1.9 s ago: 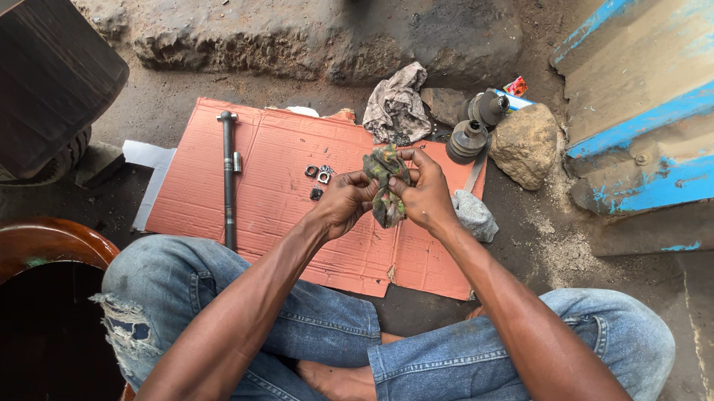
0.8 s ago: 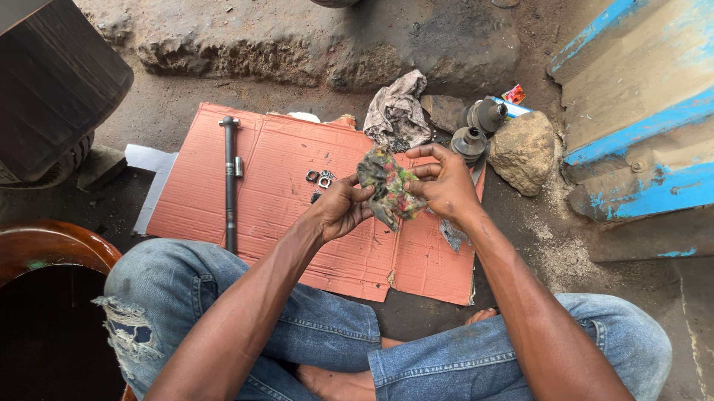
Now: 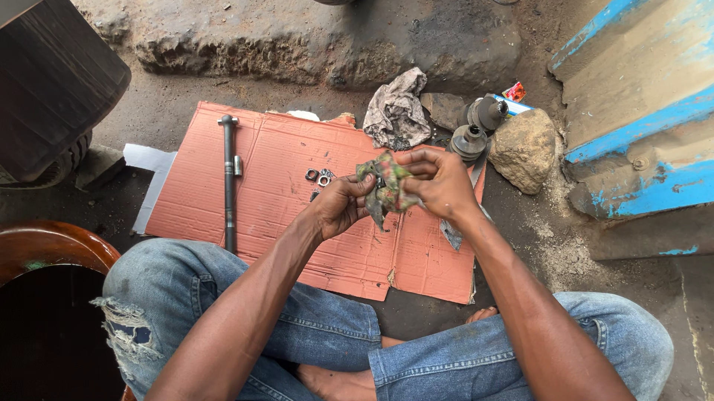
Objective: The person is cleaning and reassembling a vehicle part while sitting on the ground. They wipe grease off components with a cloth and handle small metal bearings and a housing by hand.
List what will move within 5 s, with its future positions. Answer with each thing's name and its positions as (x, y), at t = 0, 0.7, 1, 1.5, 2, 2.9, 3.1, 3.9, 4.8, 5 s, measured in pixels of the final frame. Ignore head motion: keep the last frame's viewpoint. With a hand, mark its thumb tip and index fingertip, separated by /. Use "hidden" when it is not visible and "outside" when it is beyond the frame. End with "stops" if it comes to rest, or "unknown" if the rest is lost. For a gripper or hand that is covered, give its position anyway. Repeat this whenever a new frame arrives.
greasy green patterned rag: (387, 187) (384, 202) (383, 196) (386, 190) (389, 200) (391, 200) (392, 197) (392, 199) (390, 197) (388, 193)
left hand: (371, 177)/(380, 182) (376, 187)/(383, 187) (377, 185)/(384, 185) (372, 184)/(378, 178) (381, 192)/(388, 187) (379, 193)/(386, 186) (377, 191)/(384, 184) (375, 189)/(383, 183) stops
right hand: (401, 184)/(398, 160) (389, 190)/(385, 167) (386, 184)/(381, 165) (397, 179)/(401, 146) (388, 184)/(382, 164) (394, 182)/(396, 158) (403, 185)/(401, 152) (403, 180)/(400, 156) (401, 194)/(399, 150) (403, 196)/(398, 154)

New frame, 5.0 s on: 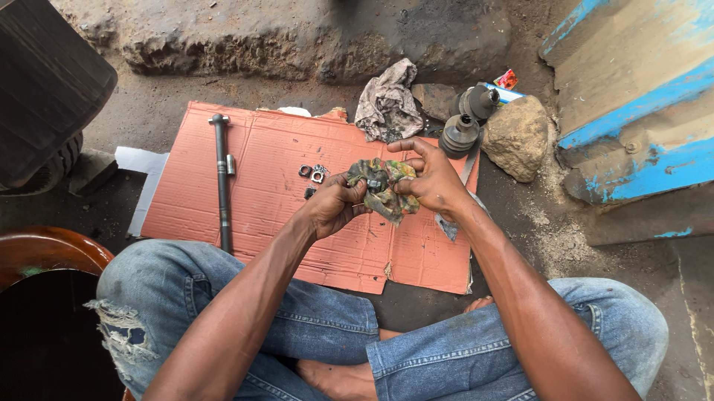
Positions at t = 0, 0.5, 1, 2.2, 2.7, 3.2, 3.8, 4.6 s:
right hand: (396, 190)/(390, 148) (386, 190)/(384, 148) (393, 182)/(408, 125) (385, 189)/(396, 142) (395, 182)/(394, 150) (386, 191)/(391, 151) (383, 190)/(388, 153) (389, 188)/(386, 155)

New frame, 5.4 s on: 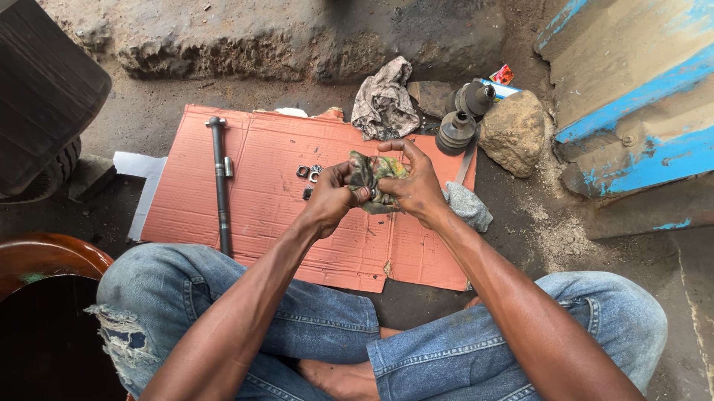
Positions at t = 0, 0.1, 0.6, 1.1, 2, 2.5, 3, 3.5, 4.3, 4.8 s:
greasy green patterned rag: (375, 180) (375, 179) (378, 178) (376, 172) (375, 180) (376, 176) (374, 176) (375, 174) (381, 170) (383, 168)
left hand: (368, 189)/(371, 176) (365, 185)/(368, 172) (369, 186)/(369, 175) (358, 178)/(360, 155) (370, 185)/(373, 166) (361, 176)/(361, 155) (363, 176)/(359, 157) (357, 176)/(356, 154) (368, 174)/(365, 170) (357, 177)/(362, 163)

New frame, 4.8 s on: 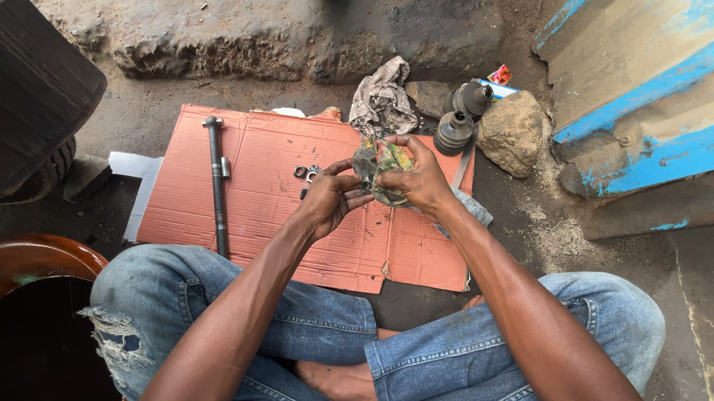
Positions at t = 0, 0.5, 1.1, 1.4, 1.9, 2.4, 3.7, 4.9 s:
greasy green patterned rag: (382, 168) (380, 168) (379, 168) (377, 167) (382, 169) (391, 181) (381, 192) (380, 196)
left hand: (356, 177)/(360, 162) (364, 182)/(359, 158) (359, 188)/(357, 158) (356, 191)/(358, 158) (356, 186)/(358, 158) (367, 194)/(368, 175) (366, 188)/(370, 184) (365, 189)/(370, 188)
right hand: (379, 180)/(385, 146) (375, 175)/(383, 143) (380, 183)/(382, 150) (380, 179)/(382, 147) (384, 183)/(386, 147) (391, 179)/(382, 152) (381, 185)/(379, 154) (377, 190)/(381, 189)

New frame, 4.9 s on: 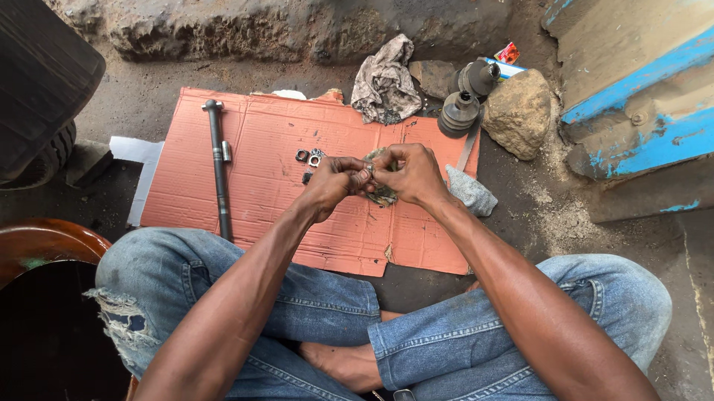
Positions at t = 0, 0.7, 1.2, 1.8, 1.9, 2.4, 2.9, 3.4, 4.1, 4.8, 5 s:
greasy green patterned rag: (380, 180) (376, 192) (377, 192) (376, 195) (375, 198) (370, 210) (380, 210) (369, 182) (371, 210) (393, 241) (393, 241)
small round metal bearing ring: (367, 173) (361, 172) (370, 173) (366, 169) (368, 173) hidden hidden hidden (405, 142) (373, 173) (374, 173)
left hand: (365, 173)/(370, 172) (359, 174)/(363, 172) (362, 180)/(367, 169) (366, 180)/(367, 173) (368, 183)/(369, 174) (355, 187)/(364, 181) (343, 162)/(348, 162) (382, 193)/(360, 162) (365, 233)/(365, 204) (359, 170)/(361, 155) (361, 172)/(360, 157)
right hand: (378, 174)/(381, 173) (372, 175)/(370, 166) (373, 176)/(377, 172) (380, 177)/(378, 170) (384, 180)/(380, 176) (370, 179)/(365, 185) (378, 206)/(377, 196) (377, 173)/(371, 174) (404, 156)/(404, 136) (377, 184)/(375, 167) (376, 188)/(376, 170)

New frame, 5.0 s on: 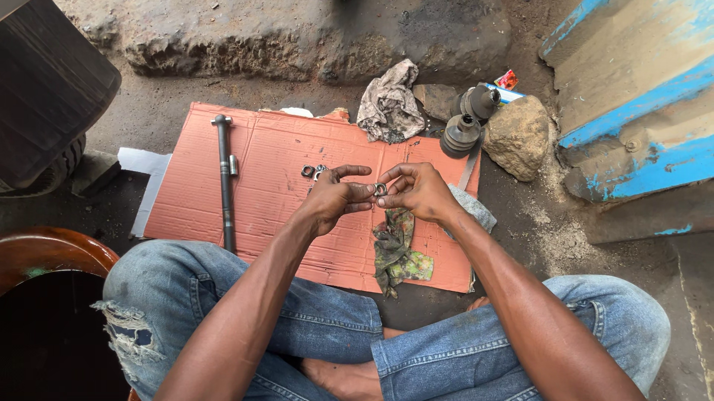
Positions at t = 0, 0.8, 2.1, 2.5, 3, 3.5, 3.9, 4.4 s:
light blue-grey cloth: (473, 212) (416, 175) (381, 193) (383, 191) (373, 202) (400, 216) (365, 198) (407, 190)
left hand: (366, 188)/(366, 173) (367, 183)/(374, 167) (356, 179)/(367, 171) (369, 190)/(377, 193) (349, 175)/(361, 177) (396, 195)/(403, 199) (338, 150)/(346, 184) (352, 164)/(364, 188)
right hand: (381, 204)/(381, 186) (418, 171)/(426, 163) (376, 193)/(369, 186) (381, 187)/(379, 186) (381, 192)/(370, 181) (397, 156)/(380, 150) (353, 208)/(351, 172) (405, 156)/(406, 160)

